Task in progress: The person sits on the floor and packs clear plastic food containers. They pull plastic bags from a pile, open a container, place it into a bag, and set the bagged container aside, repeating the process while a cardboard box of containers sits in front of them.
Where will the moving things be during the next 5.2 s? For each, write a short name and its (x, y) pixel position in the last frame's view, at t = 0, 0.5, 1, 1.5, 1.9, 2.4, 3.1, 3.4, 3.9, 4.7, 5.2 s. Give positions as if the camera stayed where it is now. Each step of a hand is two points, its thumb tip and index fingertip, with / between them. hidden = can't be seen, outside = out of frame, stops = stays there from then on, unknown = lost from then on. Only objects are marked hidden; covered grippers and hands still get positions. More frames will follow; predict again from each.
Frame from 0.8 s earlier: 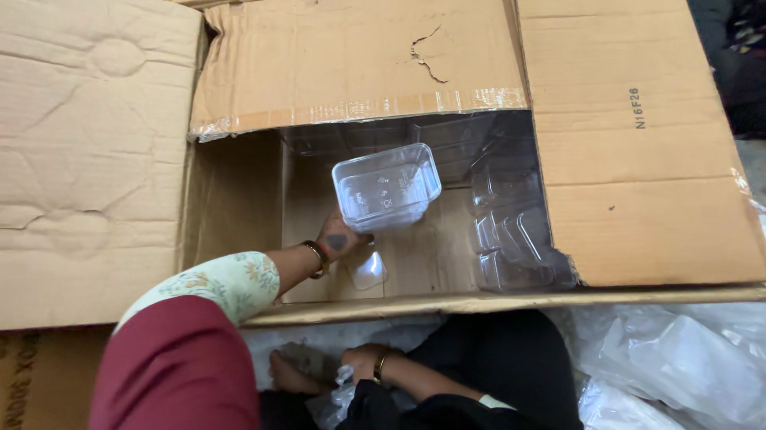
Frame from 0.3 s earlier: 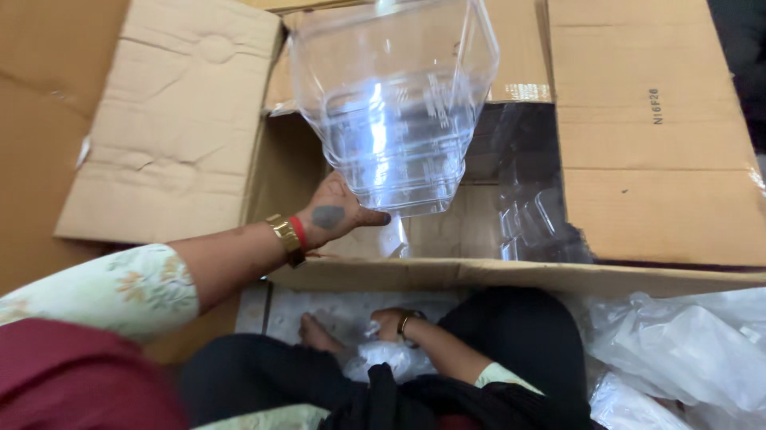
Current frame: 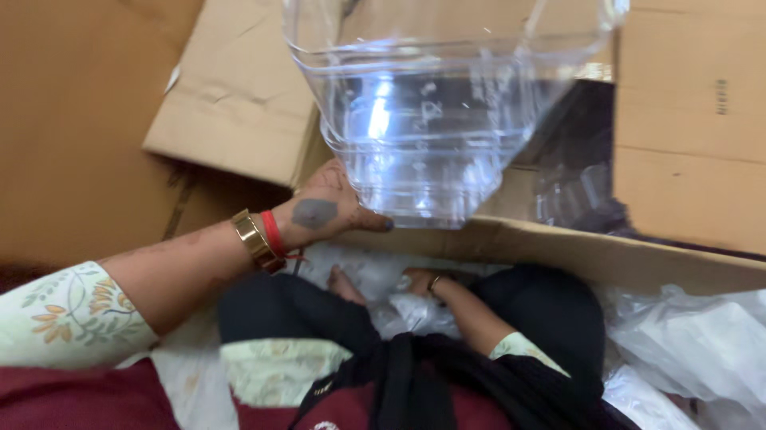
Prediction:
stack of clear plastic containers: (416, 149) (394, 264) (384, 263) (407, 270) (418, 269) (417, 263) (407, 271) (414, 281) (407, 283) (402, 277) (402, 277)
single clear plastic container: (449, 42) (382, 209) (297, 236) (300, 220) (300, 220) (300, 220) (300, 220) (300, 220) (300, 220) (300, 220) (283, 214)
clear plastic bag: (409, 308) (475, 305) (461, 273) (493, 301) (509, 309) (515, 316) (499, 314) (502, 324) (499, 292) (492, 291) (490, 288)
left hand: (389, 227)/(392, 192) (391, 312)/(393, 288) (392, 280)/(401, 255) (400, 293)/(426, 266) (392, 282)/(416, 263) (398, 268)/(403, 252) (377, 233)/(417, 239) (385, 259)/(404, 257) (398, 263)/(400, 250) (315, 228)/(304, 215) (312, 220)/(298, 199)
right hand: (395, 293)/(391, 278) (469, 266)/(460, 248) (402, 290)/(375, 268) (439, 306)/(400, 270) (443, 312)/(416, 272) (450, 314)/(427, 268) (430, 318)/(426, 270) (443, 333)/(438, 278) (422, 298)/(422, 286) (434, 282)/(424, 261) (426, 274)/(419, 260)

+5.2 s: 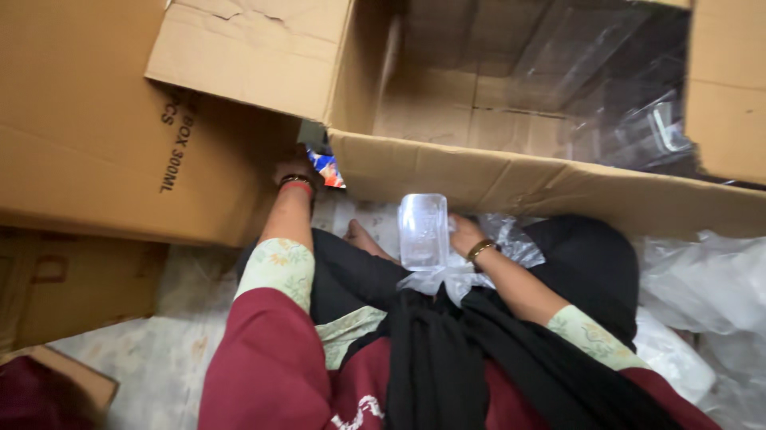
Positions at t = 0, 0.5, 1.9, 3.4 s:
stack of clear plastic containers: (424, 232) (424, 232) (480, 245) (466, 255)
single clear plastic container: (293, 161) (273, 151) (440, 222) (438, 228)
clear plastic bag: (509, 239) (510, 237) (511, 272) (503, 291)
left hand: (319, 171)/(302, 147) (276, 168)/(242, 151) (444, 269)/(439, 192) (434, 281)/(439, 198)
right hand: (442, 226)/(434, 213) (452, 224)/(443, 208) (483, 279)/(497, 205) (474, 293)/(476, 233)

